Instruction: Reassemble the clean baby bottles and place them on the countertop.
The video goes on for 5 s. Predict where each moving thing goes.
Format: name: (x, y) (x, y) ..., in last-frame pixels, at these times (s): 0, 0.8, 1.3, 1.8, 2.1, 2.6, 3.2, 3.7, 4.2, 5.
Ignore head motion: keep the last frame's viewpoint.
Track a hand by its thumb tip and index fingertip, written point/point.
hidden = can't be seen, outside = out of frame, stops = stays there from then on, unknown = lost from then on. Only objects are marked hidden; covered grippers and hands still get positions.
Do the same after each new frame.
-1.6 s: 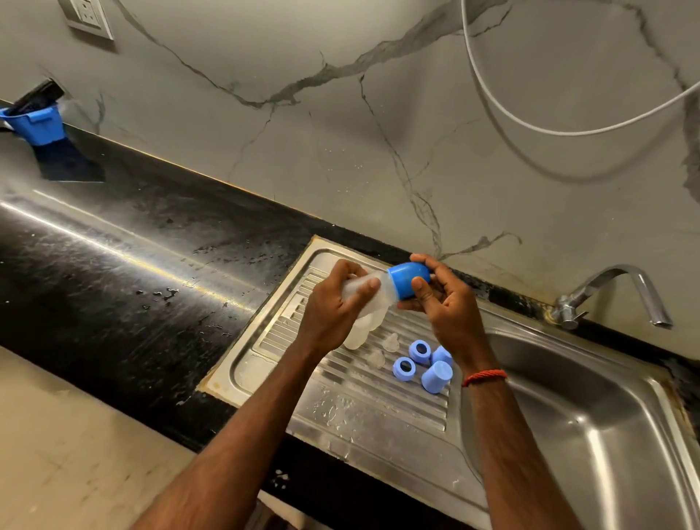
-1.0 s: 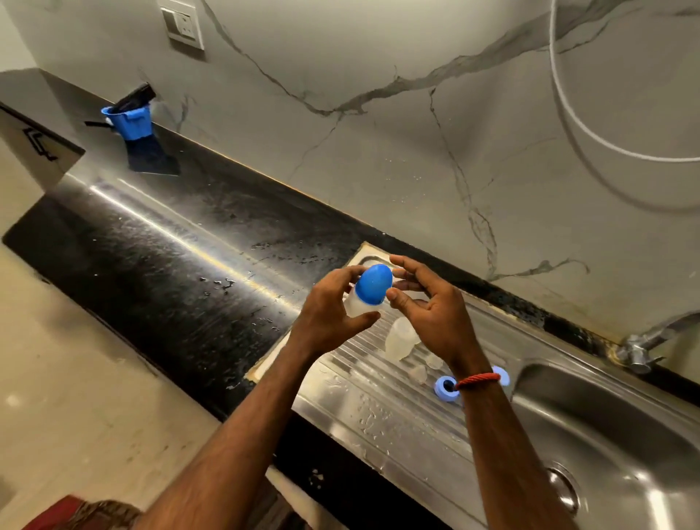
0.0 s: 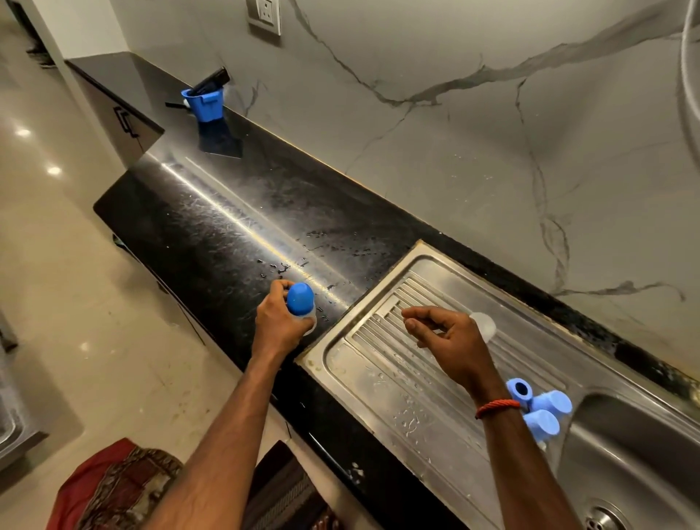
clear silicone nipple: (477, 387) (477, 387) (489, 376) (501, 366) (547, 366) (585, 398) (606, 378) (578, 373) (556, 378) (546, 372)
light blue screw ring: (500, 405) (500, 405) (500, 405) (500, 405) (500, 405) (506, 408) (540, 370) (547, 364) (545, 374) (538, 367)
left hand: (314, 320)/(297, 291) (439, 305)/(429, 272) (480, 356)/(478, 352) (490, 367)/(486, 363) (496, 409)/(512, 388) (494, 418)/(499, 401) (538, 371)/(530, 358) (533, 355)/(547, 364) (530, 367)/(545, 372) (524, 359)/(537, 363)
right hand: (411, 324)/(405, 310) (517, 334)/(513, 323) (471, 377)/(468, 357) (512, 358)/(507, 362) (548, 350)/(556, 367) (573, 394)/(577, 384) (596, 377)/(596, 359) (542, 379)/(573, 345) (530, 389)/(553, 340) (523, 380)/(534, 351)

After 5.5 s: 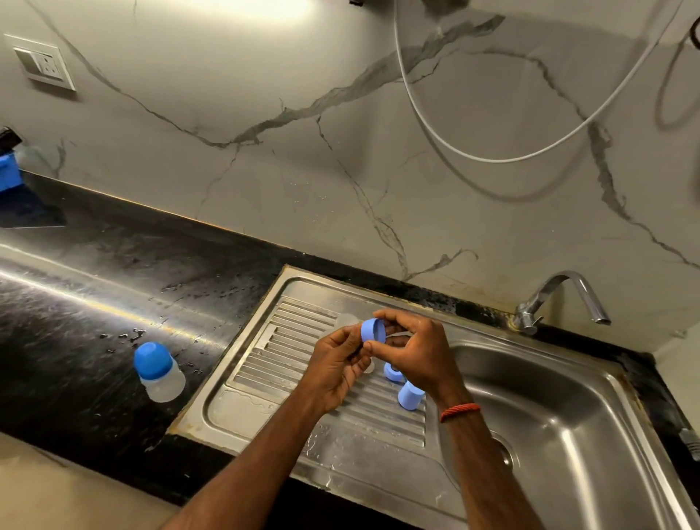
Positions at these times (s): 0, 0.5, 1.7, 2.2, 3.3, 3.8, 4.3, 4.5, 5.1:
clear baby bottle body: (329, 347) (329, 347) (342, 320) (344, 322) (353, 323) (342, 320) (345, 315) (347, 317) (352, 319)
light blue screw ring: (373, 331) (294, 314) (306, 322) (312, 323) (321, 313) (313, 305) (310, 308) (314, 308) (318, 303)
left hand: (360, 330)/(372, 329) (280, 309)/(294, 316) (296, 314)/(308, 318) (303, 313)/(315, 310) (311, 304)/(321, 297) (309, 303)/(299, 296) (300, 304)/(315, 301) (303, 305)/(317, 302) (321, 304)/(327, 289)
right hand: (366, 344)/(375, 313) (335, 337)/(344, 310) (351, 339)/(354, 302) (347, 335)/(359, 299) (372, 301)/(364, 327) (340, 337)/(355, 301) (342, 327)/(353, 297) (341, 332)/(356, 298) (375, 292)/(358, 319)

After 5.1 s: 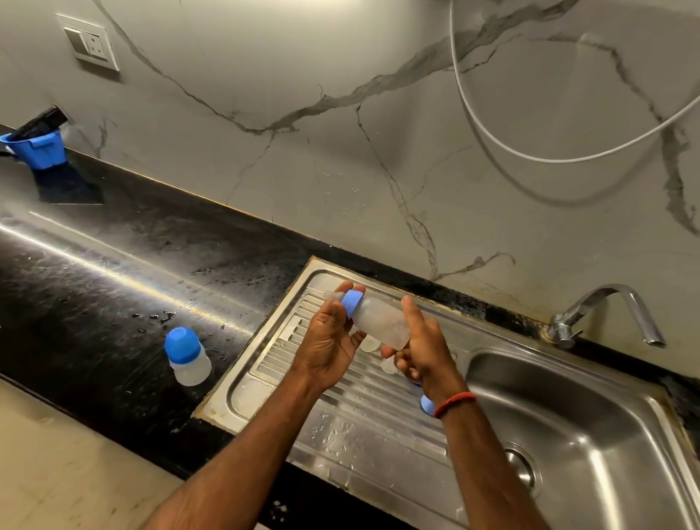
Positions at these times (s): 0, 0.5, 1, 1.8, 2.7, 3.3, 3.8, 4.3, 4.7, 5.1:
clear baby bottle body: (383, 320) (378, 311) (378, 305) (399, 314) (388, 345) (365, 329) (370, 330) (366, 330) (359, 326) (336, 325)
clear silicone nipple: hidden hidden hidden (355, 283) (414, 312) (409, 315) hidden hidden hidden hidden
light blue screw ring: (351, 303) (346, 295) (347, 289) (370, 291) (407, 324) (393, 323) (395, 329) (388, 331) hidden hidden
tall light blue bottle cap: (428, 404) (428, 404) (428, 404) (428, 404) (435, 402) (456, 318) (422, 329) (413, 329) (398, 327) (360, 316)
left hand: (355, 304)/(359, 288) (341, 295)/(349, 286) (332, 289)/(357, 286) (388, 286)/(389, 282) (416, 351)/(400, 323) (394, 344)/(381, 312) (394, 349)/(385, 309) (388, 346)/(382, 312) (380, 343)/(372, 307) (355, 319)/(347, 295)
right hand: (410, 295)/(389, 321) (373, 320)/(393, 297) (383, 296)/(389, 300) (427, 298)/(394, 327) (433, 403)/(436, 389) (466, 324)/(469, 301) (436, 342)/(435, 310) (425, 342)/(424, 310) (410, 328)/(410, 309) (359, 319)/(356, 296)

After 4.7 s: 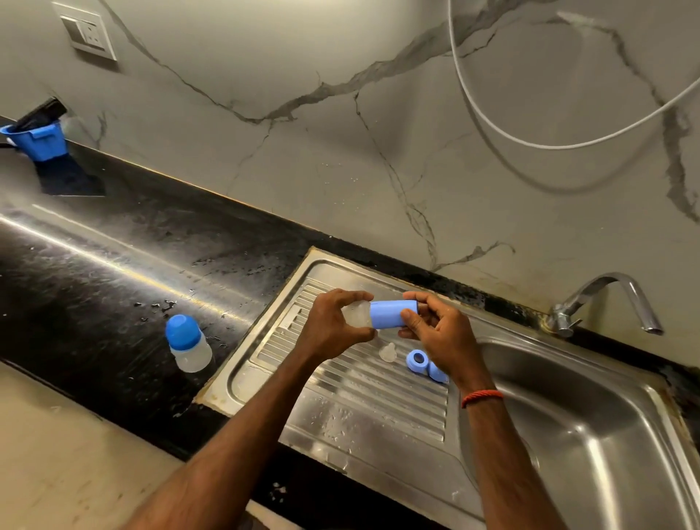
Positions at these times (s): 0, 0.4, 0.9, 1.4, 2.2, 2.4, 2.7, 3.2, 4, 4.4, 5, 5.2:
clear baby bottle body: (357, 315) (333, 313) (261, 310) (228, 322) (222, 322) stops
clear silicone nipple: (388, 352) (388, 352) (388, 352) (388, 352) (388, 352) (388, 352) (388, 352) (392, 339) (399, 318) (386, 317) (379, 312) (379, 309)
light blue screw ring: (417, 361) (417, 361) (417, 361) (417, 361) (417, 361) (417, 361) (417, 361) (417, 361) (417, 361) (407, 361) (396, 306) (394, 310)
tall light blue bottle cap: (394, 314) (356, 303) (266, 283) (223, 293) (212, 294) stops
left hand: (376, 330)/(368, 295) (351, 307)/(344, 282) (252, 291)/(250, 270) (184, 292)/(193, 271) (277, 271)/(277, 253) (326, 283)/(328, 266) (381, 326)/(387, 313) (389, 348)/(393, 337) (393, 315)/(390, 301) (379, 312)/(377, 298) (379, 307)/(378, 296) (378, 306)/(380, 294)
right hand: (405, 315)/(406, 297) (356, 306)/(353, 283) (259, 289)/(261, 265) (218, 295)/(208, 275) (303, 268)/(304, 247) (357, 272)/(360, 257) (402, 320)/(406, 311) (391, 345)/(387, 345) (414, 309)/(415, 304) (411, 358)/(402, 350) (395, 310)/(406, 286) (393, 317)/(404, 298)

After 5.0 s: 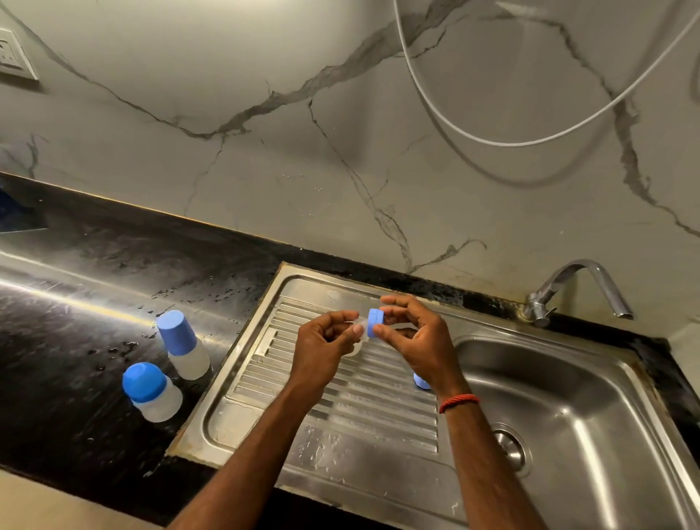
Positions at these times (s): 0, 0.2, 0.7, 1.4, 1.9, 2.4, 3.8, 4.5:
clear baby bottle body: (350, 340) (350, 340) hidden hidden hidden hidden (350, 325) (342, 324)
clear silicone nipple: (359, 328) (359, 326) (383, 333) (369, 330) (374, 321) (378, 320) (427, 326) (395, 334)
light blue screw ring: (375, 323) (373, 330) (367, 335) (357, 327) (362, 325) (363, 318) (410, 322) (378, 332)
left hand: (358, 327)/(355, 314) (356, 326)/(357, 313) (342, 319)/(364, 319) (357, 326)/(360, 310) (356, 319)/(361, 305) (355, 309)/(367, 315) (350, 310)/(342, 298) (319, 292)/(329, 306)
right hand: (375, 329)/(384, 302) (374, 337)/(383, 316) (368, 344)/(377, 317) (364, 332)/(369, 331) (377, 320)/(380, 322) (374, 332)/(384, 297) (407, 335)/(412, 307) (378, 349)/(379, 316)

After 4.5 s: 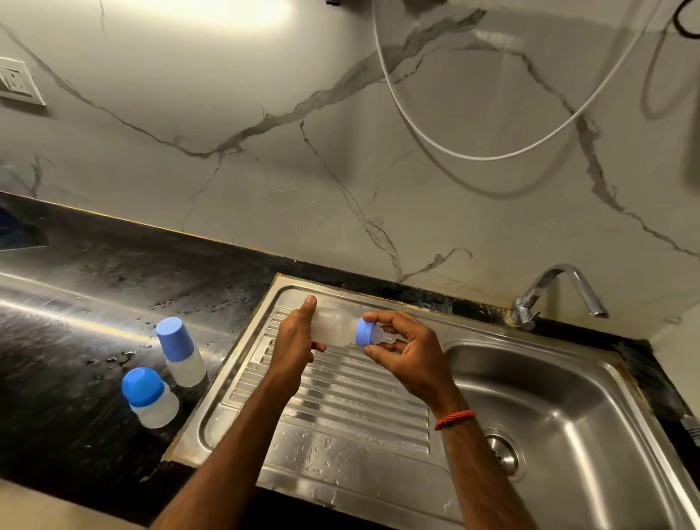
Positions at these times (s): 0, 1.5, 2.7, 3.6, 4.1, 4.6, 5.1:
clear baby bottle body: (332, 328) (330, 320) (347, 331) (353, 352) (358, 342) (358, 340) (325, 325)
clear silicone nipple: (383, 334) (380, 321) (402, 328) (385, 328) hidden hidden hidden
light blue screw ring: (365, 332) (361, 320) (383, 329) (372, 337) (374, 327) hidden hidden
tall light blue bottle cap: (413, 382) (413, 382) (413, 382) (411, 376) (396, 315) (381, 311) (342, 292)
left hand: (310, 297)/(320, 310) (309, 303)/(319, 304) (354, 336)/(345, 310) (372, 367)/(359, 326) (373, 352)/(360, 312) (376, 349)/(360, 310) (346, 331)/(327, 301)
right hand: (366, 348)/(366, 317) (362, 313)/(359, 309) (375, 323)/(378, 317) (416, 380)/(405, 364) (412, 307)/(404, 291) (394, 297)/(388, 278) (343, 295)/(337, 262)

